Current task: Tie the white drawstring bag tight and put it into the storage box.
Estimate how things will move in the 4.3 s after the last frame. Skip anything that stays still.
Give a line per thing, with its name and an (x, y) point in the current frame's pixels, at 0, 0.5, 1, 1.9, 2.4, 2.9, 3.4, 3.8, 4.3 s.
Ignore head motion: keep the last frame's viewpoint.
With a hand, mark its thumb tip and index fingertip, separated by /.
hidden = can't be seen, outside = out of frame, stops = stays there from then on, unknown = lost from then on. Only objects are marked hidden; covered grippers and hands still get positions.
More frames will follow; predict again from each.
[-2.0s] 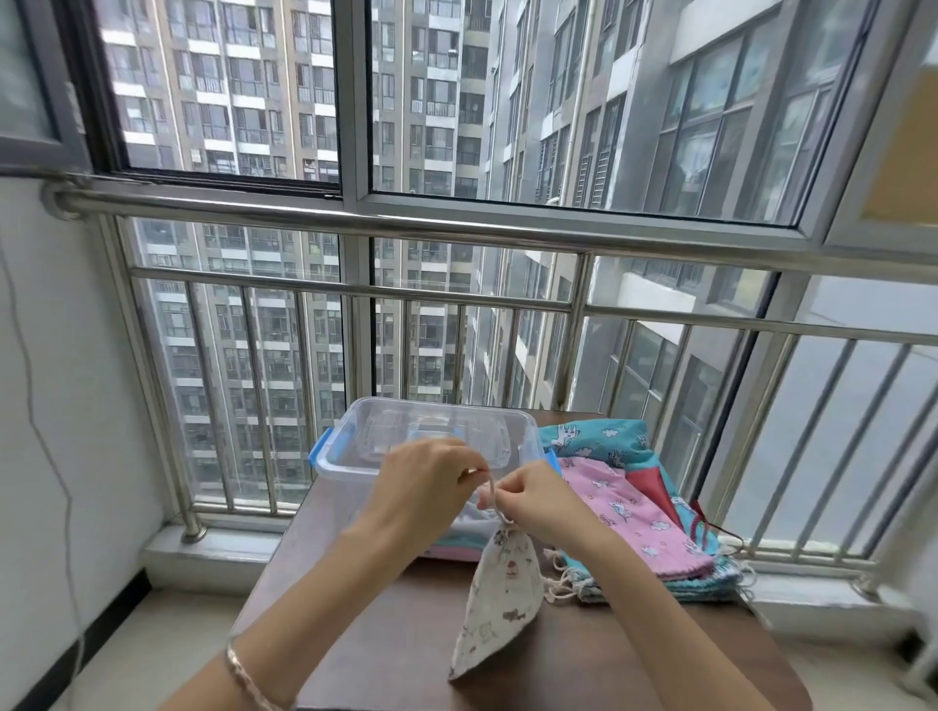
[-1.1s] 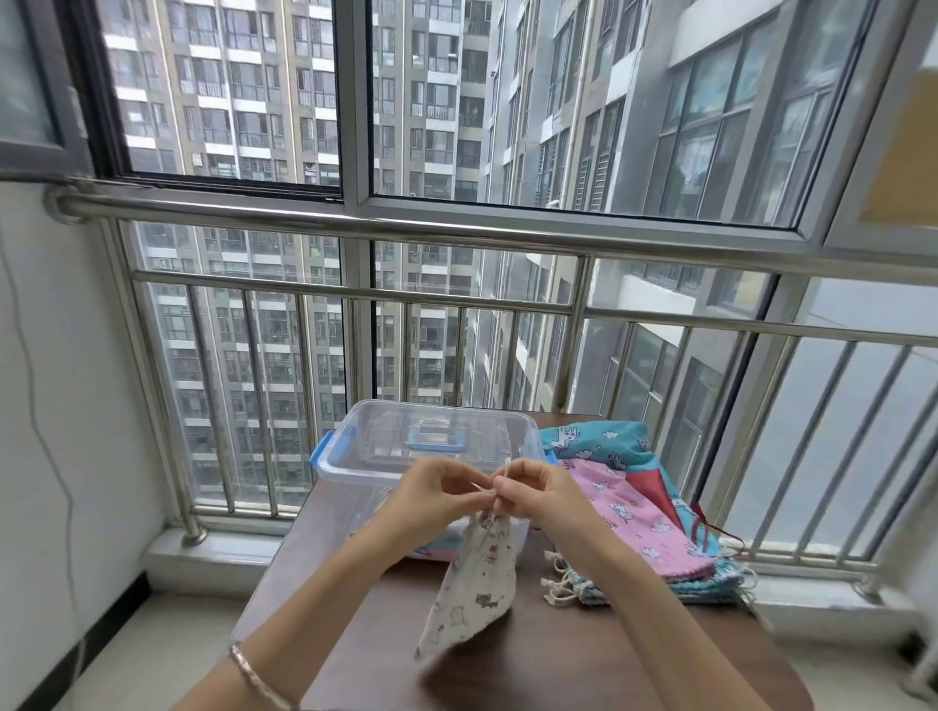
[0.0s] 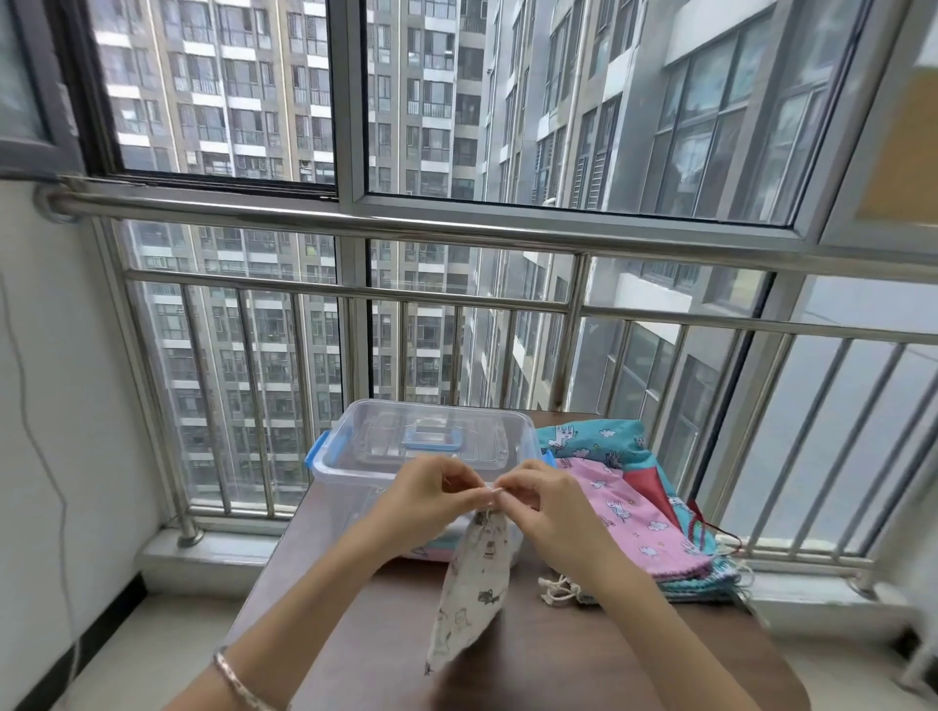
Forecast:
white patterned drawstring bag: (473, 585) (478, 570) (477, 595) (489, 600) (486, 598) (486, 598) (485, 607) (480, 603) (479, 601)
left hand: (497, 494)/(491, 500) (494, 492)/(497, 498) (495, 499)/(496, 506) (494, 524)/(502, 530) (496, 515)/(508, 518) (505, 526)/(509, 518) (502, 529)/(494, 516) (496, 528)/(480, 494) (494, 523)/(485, 492)
right hand: (493, 497)/(486, 493) (487, 500)/(492, 498) (489, 503)/(495, 509) (495, 529)/(500, 531) (494, 519)/(495, 530) (492, 534)/(487, 537) (499, 535)/(493, 526) (489, 524)/(480, 520) (492, 524)/(486, 516)

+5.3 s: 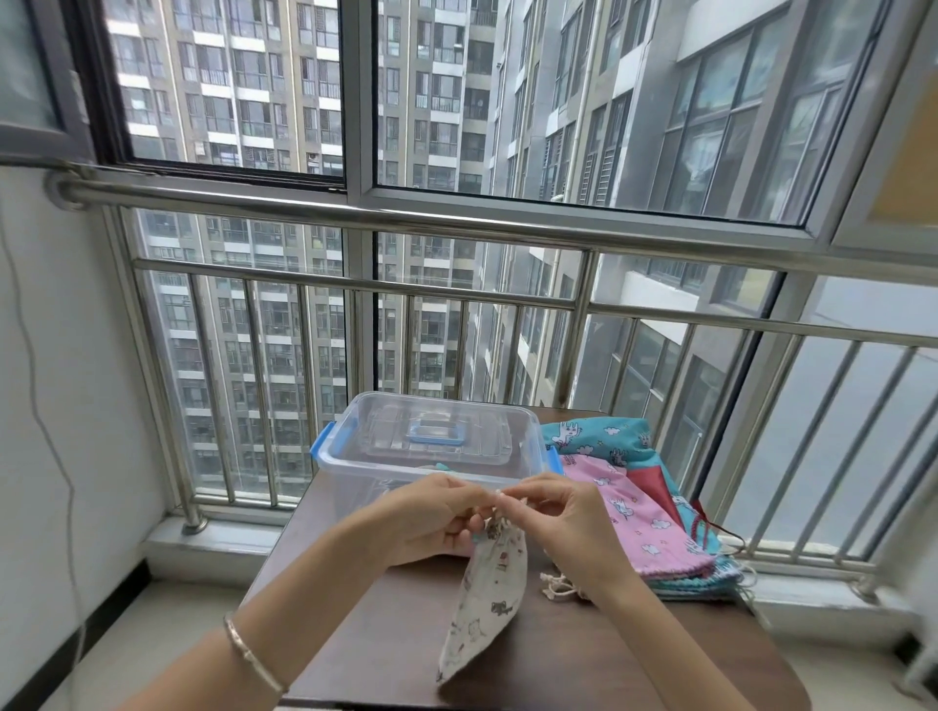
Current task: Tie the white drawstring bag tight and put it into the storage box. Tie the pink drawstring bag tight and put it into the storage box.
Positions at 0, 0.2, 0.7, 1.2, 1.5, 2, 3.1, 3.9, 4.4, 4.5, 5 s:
white patterned drawstring bag: (490, 595) (490, 591) (490, 506) (452, 434) (445, 488) (430, 504) stops
pink unicorn drawstring bag: (635, 516) (635, 516) (635, 516) (635, 516) (635, 516) (635, 516) (786, 531) hidden outside hidden hidden
left hand: (505, 505)/(507, 515) (500, 510)/(496, 518) (472, 481)/(483, 494) (418, 432)/(432, 426) (410, 470)/(424, 472) (440, 482)/(435, 488) (635, 472)/(636, 487) (520, 392)/(517, 419) (409, 413)/(418, 436) (437, 403)/(443, 421) (515, 384)/(527, 410)
right hand: (496, 500)/(497, 497) (516, 503)/(515, 507) (519, 448)/(525, 434) (499, 436)/(500, 433) (474, 476)/(489, 482) (479, 474)/(467, 480) (690, 515)/(688, 519) (618, 425)/(616, 449) (601, 431)/(600, 459) (589, 406)/(571, 421) (493, 437)/(467, 467)

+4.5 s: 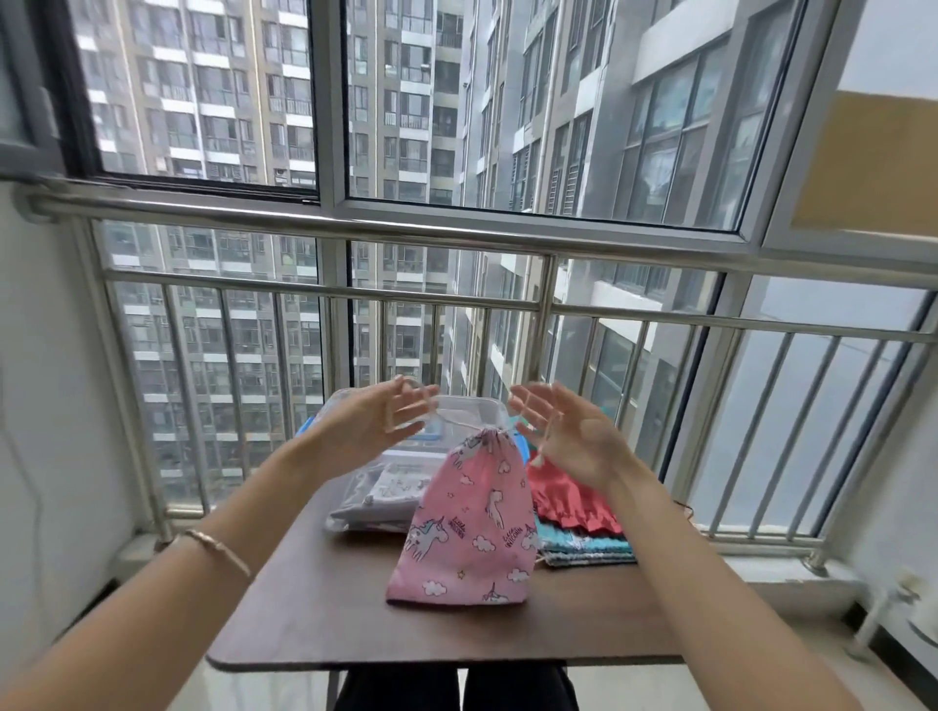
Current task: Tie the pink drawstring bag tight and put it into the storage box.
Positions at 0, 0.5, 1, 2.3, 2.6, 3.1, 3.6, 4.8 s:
left hand: (410, 388)/(416, 401) (479, 366)/(490, 389) (495, 395)/(507, 425) (490, 397)/(489, 414) (484, 393)/(484, 416) (432, 417)/(431, 420) (487, 395)/(492, 396) (488, 430)/(480, 443)
right hand: (545, 386)/(530, 399) (461, 413)/(440, 443) (486, 404)/(473, 418) (469, 419)/(477, 396) (511, 361)/(484, 381) (502, 400)/(490, 419) (468, 415)/(457, 435) (486, 443)/(490, 420)

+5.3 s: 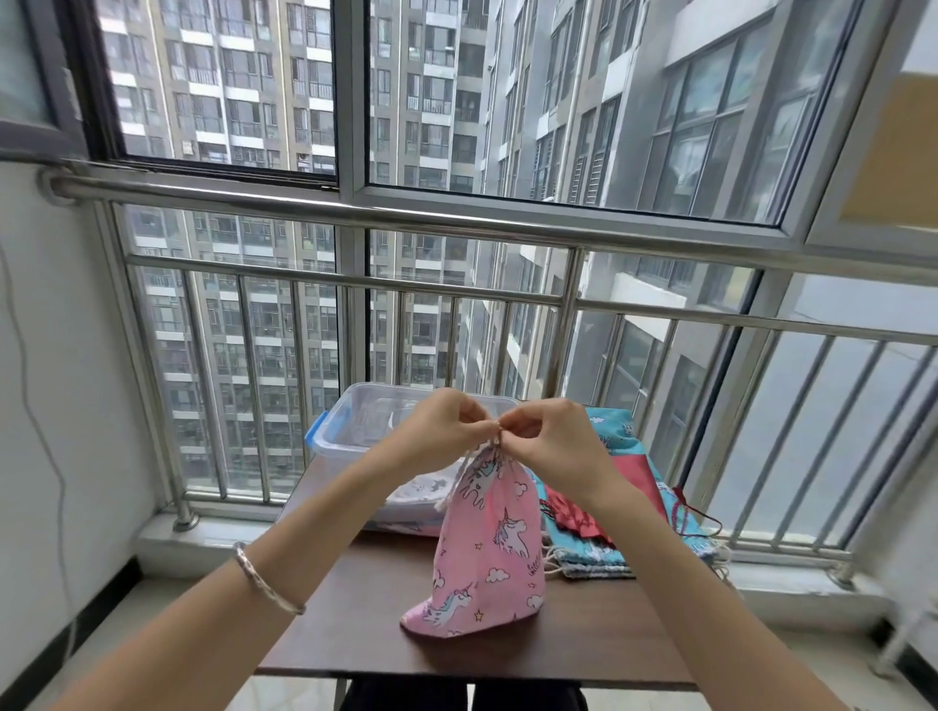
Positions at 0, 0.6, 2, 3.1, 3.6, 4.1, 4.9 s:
left hand: (501, 426)/(496, 445) (502, 427)/(499, 448) (488, 437)/(494, 428) (494, 447)/(493, 433) (491, 460)/(503, 461) (495, 472)/(491, 442) (501, 440)/(495, 463)
right hand: (497, 436)/(487, 429) (498, 439)/(504, 443) (493, 451)/(489, 456) (492, 451)/(490, 451) (493, 454)/(479, 446) (494, 461)/(488, 468) (498, 444)/(500, 444)

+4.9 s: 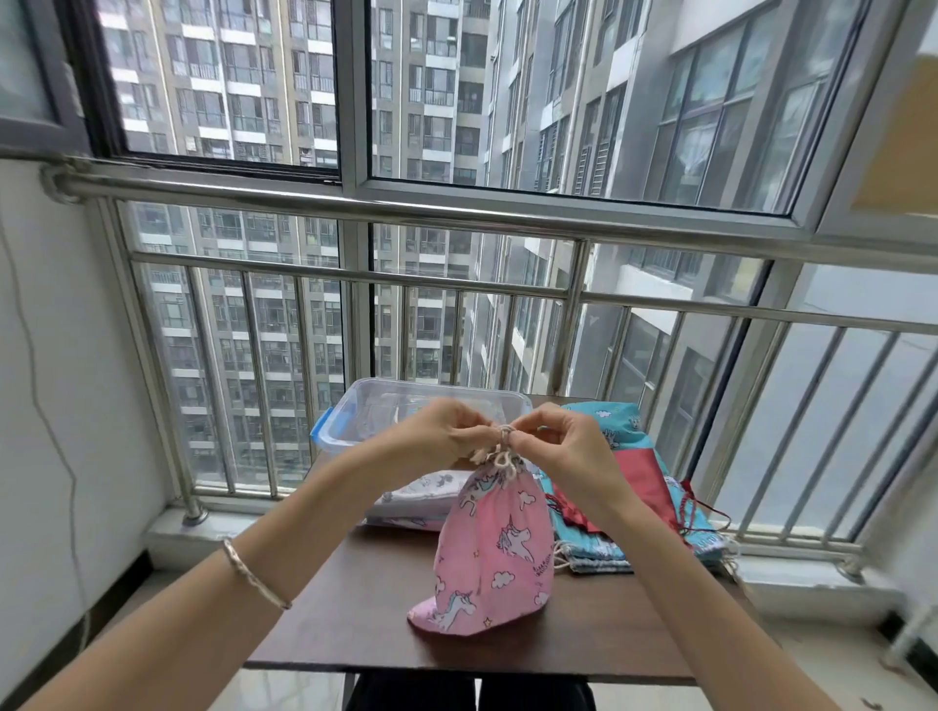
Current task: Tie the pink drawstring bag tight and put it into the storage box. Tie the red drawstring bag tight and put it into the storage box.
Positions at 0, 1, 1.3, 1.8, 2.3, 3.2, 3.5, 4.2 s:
pink unicorn drawstring bag: (492, 548) (495, 539) (496, 508) (525, 378) (450, 412) (431, 465) stops
left hand: (507, 435)/(500, 458) (499, 438)/(497, 452) (487, 426)/(494, 447) (494, 448)/(517, 424) (387, 446)/(408, 436) (442, 443)/(427, 449) (568, 417)/(565, 424) (569, 515)/(574, 504)
right hand: (504, 439)/(505, 439) (536, 433)/(524, 443) (524, 419)/(526, 409) (590, 312)/(587, 280) (511, 413)/(503, 414) (470, 442)/(477, 442) (590, 425)/(585, 432) (670, 544)/(659, 530)

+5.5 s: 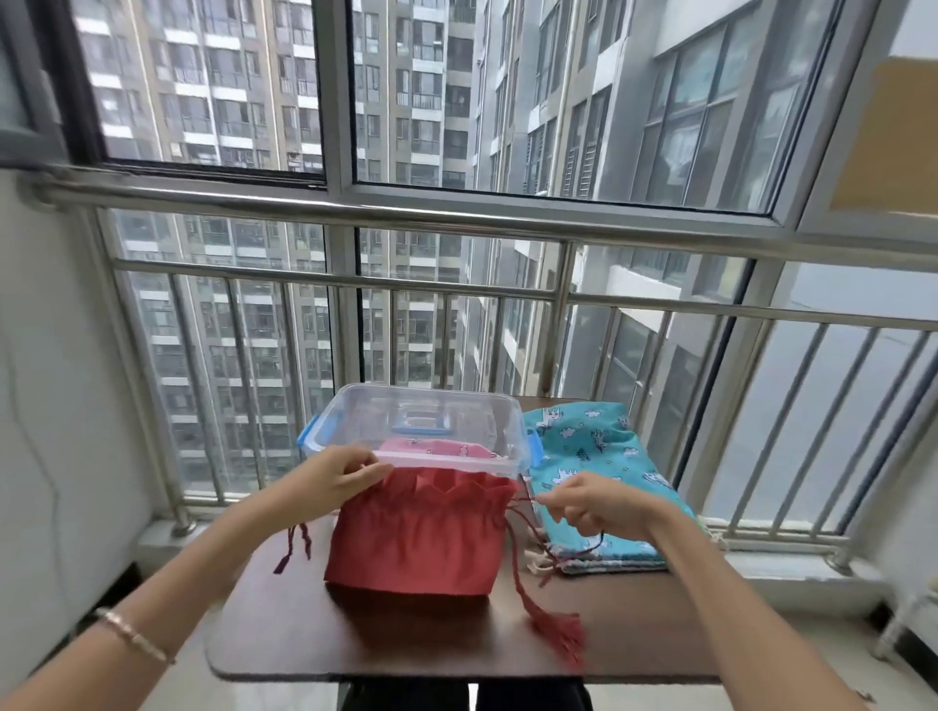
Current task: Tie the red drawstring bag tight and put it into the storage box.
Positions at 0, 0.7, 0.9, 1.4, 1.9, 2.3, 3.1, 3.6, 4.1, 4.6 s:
red drawstring bag with tassel: (419, 531) (451, 536) (459, 538) (459, 519) (455, 511) (426, 565) (463, 569) (497, 568) (486, 585) (493, 577)
left hand: (392, 466)/(373, 492) (384, 509)/(394, 508) (382, 480)/(387, 491) (353, 418)/(353, 438) (333, 395)/(338, 409) (498, 402)/(515, 414) (485, 389)/(485, 405) (495, 388)/(493, 408) (541, 435)/(514, 446) (516, 468)/(489, 493)
right hand: (532, 502)/(560, 521) (593, 450)/(581, 426) (598, 446)/(586, 424) (600, 471)/(597, 450) (632, 468)/(632, 443) (529, 349)/(527, 366) (495, 451)/(481, 455) (481, 503)/(470, 509) (488, 485)/(496, 508) (502, 473)/(491, 491)

